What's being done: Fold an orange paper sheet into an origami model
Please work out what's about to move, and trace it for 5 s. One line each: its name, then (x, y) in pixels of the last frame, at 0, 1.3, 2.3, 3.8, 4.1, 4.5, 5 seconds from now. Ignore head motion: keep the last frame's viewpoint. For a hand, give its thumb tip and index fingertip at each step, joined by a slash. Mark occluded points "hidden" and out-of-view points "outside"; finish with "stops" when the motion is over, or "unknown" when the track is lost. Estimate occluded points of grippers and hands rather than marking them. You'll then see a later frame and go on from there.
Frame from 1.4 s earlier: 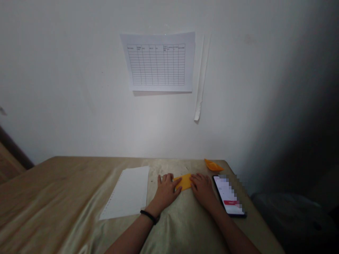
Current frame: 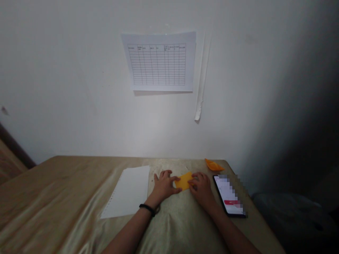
orange paper sheet: (184, 181) (185, 182) (187, 187) stops
right hand: (191, 184)/(188, 183) (196, 184)/(197, 185) (195, 184)/(191, 177) (197, 187)/(186, 179) (196, 185)/(189, 178) (196, 185)/(195, 187) (195, 183)/(195, 186)

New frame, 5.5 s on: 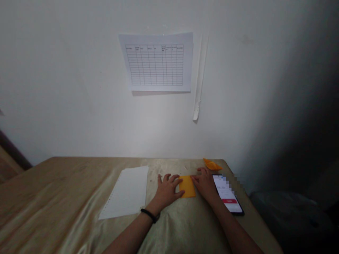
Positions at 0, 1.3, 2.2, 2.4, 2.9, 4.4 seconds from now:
right hand: (193, 177)/(192, 178) (197, 190)/(194, 190) (196, 192)/(194, 192) (197, 195)/(195, 195) (194, 194)/(191, 194) (194, 184)/(193, 182)

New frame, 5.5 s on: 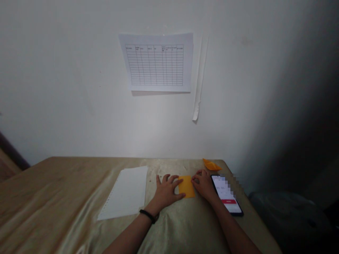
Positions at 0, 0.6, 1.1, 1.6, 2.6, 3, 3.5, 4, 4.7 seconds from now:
orange paper sheet: (186, 187) (186, 187) (186, 187) (186, 187) (184, 187) (184, 189) (181, 183) (179, 180) (178, 179)
left hand: (185, 196)/(183, 180) (185, 196)/(183, 180) (184, 197)/(183, 180) (184, 196)/(183, 180) (172, 182)/(177, 177) (172, 183)/(176, 182) (171, 176)/(172, 177) (170, 182)/(173, 177) (177, 185)/(177, 179)
right hand: (193, 181)/(192, 180) (194, 190)/(193, 188) (196, 198)/(195, 195) (196, 190)/(195, 190) (185, 202)/(186, 184) (187, 199)/(183, 184) (191, 187)/(192, 168) (186, 192)/(183, 188) (186, 196)/(183, 185)

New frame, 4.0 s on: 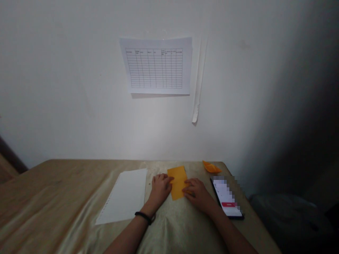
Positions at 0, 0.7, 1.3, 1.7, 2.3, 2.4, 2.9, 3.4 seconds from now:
left hand: (170, 184)/(173, 179) (177, 188)/(177, 181) (177, 191)/(179, 188) (179, 195)/(180, 185) (181, 198)/(180, 190) (181, 198)/(180, 190) (180, 197)/(181, 192) (180, 197)/(182, 193)
right hand: (186, 195)/(183, 191) (186, 199)/(183, 188) (187, 196)/(183, 187) (187, 199)/(184, 188) (190, 200)/(184, 186) (192, 199)/(185, 187) (192, 197)/(187, 190) (190, 192)/(188, 187)

